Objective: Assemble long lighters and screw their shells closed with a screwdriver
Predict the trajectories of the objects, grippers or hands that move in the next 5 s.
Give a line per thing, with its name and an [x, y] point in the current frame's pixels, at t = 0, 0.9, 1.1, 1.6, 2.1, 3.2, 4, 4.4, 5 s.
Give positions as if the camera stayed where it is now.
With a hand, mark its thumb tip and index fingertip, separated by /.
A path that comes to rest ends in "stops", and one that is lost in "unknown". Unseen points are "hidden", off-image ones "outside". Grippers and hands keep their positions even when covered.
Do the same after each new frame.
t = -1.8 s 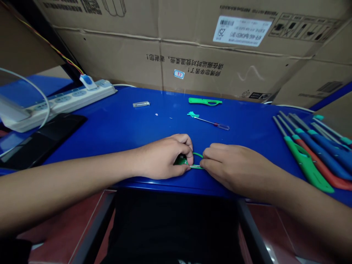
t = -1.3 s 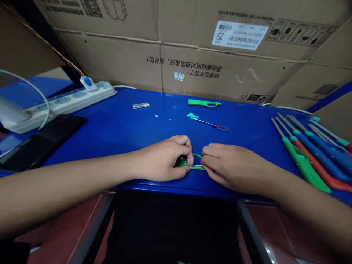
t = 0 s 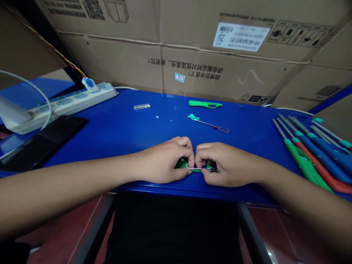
left hand: [190, 172]/[193, 170] [191, 170]/[191, 169] [191, 169]/[191, 168] [192, 169]/[193, 168] [190, 171]/[194, 169] [195, 172]/[194, 172] [199, 178]/[199, 166] [197, 174]/[199, 173] [197, 177]/[201, 170]
right hand: [207, 173]/[203, 172] [201, 171]/[201, 175] [201, 170]/[199, 173] [202, 173]/[200, 176] [206, 179]/[201, 182] [219, 170]/[210, 169] [216, 167]/[203, 167] [216, 166]/[207, 169] [219, 170]/[213, 173]

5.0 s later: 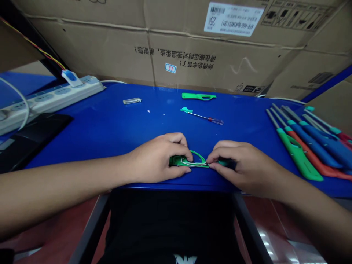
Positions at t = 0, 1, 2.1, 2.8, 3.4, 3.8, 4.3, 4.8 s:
open green long lighter body with metal nozzle: [191, 161] [193, 160] [200, 159] [200, 155] [200, 158] [200, 157] [193, 158] [189, 158]
left hand: [190, 171]/[195, 163] [187, 165]/[188, 165] [202, 177]/[201, 171] [196, 164]/[207, 164] [194, 163]/[204, 161] [195, 162]/[205, 162] [187, 163]/[196, 160] [182, 162]/[187, 163]
right hand: [213, 163]/[207, 165] [213, 161]/[210, 165] [212, 163]/[207, 165] [208, 156]/[204, 160] [208, 158]/[205, 159] [210, 159]/[208, 164] [208, 160]/[202, 163] [208, 163]/[198, 166]

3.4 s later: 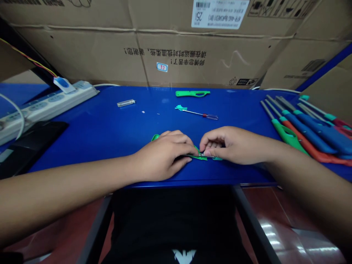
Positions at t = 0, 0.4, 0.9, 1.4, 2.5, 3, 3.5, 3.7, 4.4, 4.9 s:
open green long lighter body with metal nozzle: [196, 154] [196, 153] [189, 154] [185, 155] [183, 156] [184, 155] stops
left hand: [190, 159]/[200, 156] [191, 159]/[201, 158] [183, 160]/[192, 156] [177, 159]/[183, 160] [180, 165]/[181, 158] [180, 160]/[178, 161] [179, 161]/[179, 161] [180, 163]/[182, 162] stops
right hand: [203, 154]/[201, 154] [205, 154]/[204, 159] [203, 156]/[198, 159] [204, 158]/[195, 162] [193, 160]/[190, 163] [196, 159]/[192, 161] [198, 156]/[193, 160] [200, 157]/[196, 162] [199, 150]/[200, 153] [197, 157]/[198, 155]

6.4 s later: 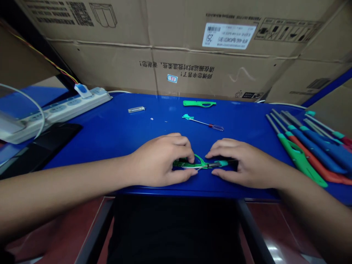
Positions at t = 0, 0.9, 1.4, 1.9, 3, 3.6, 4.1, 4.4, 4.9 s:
open green long lighter body with metal nozzle: [193, 164] [201, 164] [201, 164] [202, 165] [197, 169] [191, 160] [186, 162] [185, 161] [183, 159]
left hand: [196, 173]/[194, 164] [202, 167]/[204, 168] [203, 164]/[206, 165] [205, 164]/[206, 166] [199, 174]/[206, 173] [186, 167]/[193, 164] [180, 172]/[182, 170] [181, 170]/[186, 160] [174, 159]/[176, 158]
right hand: [215, 172]/[206, 160] [213, 166]/[204, 165] [215, 166]/[203, 165] [213, 167]/[201, 166] [209, 168]/[206, 170] [207, 165]/[205, 166] stops

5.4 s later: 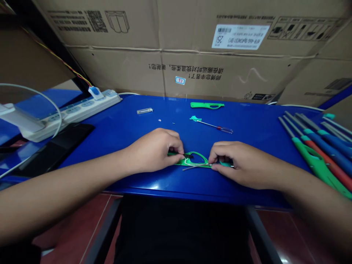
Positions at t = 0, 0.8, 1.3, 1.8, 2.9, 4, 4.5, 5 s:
open green long lighter body with metal nozzle: [190, 161] [187, 161] [187, 160] [189, 162] [189, 172] [190, 167] [192, 158] [192, 147]
left hand: [182, 158]/[183, 159] [185, 160]/[181, 157] [185, 157]/[185, 156] [178, 156]/[191, 165] [187, 187]/[189, 181] [188, 184]/[188, 174] [188, 163]/[185, 164] [185, 151]/[183, 151]
right hand: [213, 166]/[211, 167] [214, 169]/[188, 161] [213, 169]/[188, 159] [212, 169]/[197, 168] [208, 172]/[200, 175] [204, 166]/[198, 168] [207, 160]/[197, 160] [208, 112]/[205, 113]

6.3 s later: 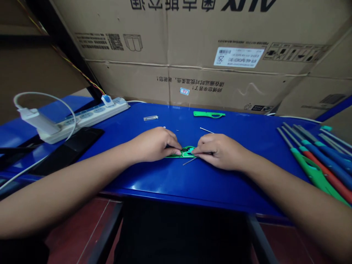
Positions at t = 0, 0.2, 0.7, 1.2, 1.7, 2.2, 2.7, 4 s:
clear lighter fuel tank: [151, 118] [151, 118] [151, 118] [151, 118] [151, 118] [151, 118] [151, 118] [173, 148]
left hand: [180, 154]/[183, 154] [180, 153]/[183, 154] [181, 152]/[185, 151] [182, 153]/[185, 150] [180, 153]/[186, 152] [178, 150]/[186, 151] [176, 144]/[182, 141] [175, 153]/[183, 149]
right hand: [197, 153]/[191, 155] [196, 153]/[190, 156] [196, 155]/[187, 159] [191, 153]/[193, 154] [191, 153]/[195, 157] [191, 152]/[195, 156] [201, 143]/[198, 146] [193, 150]/[192, 152]

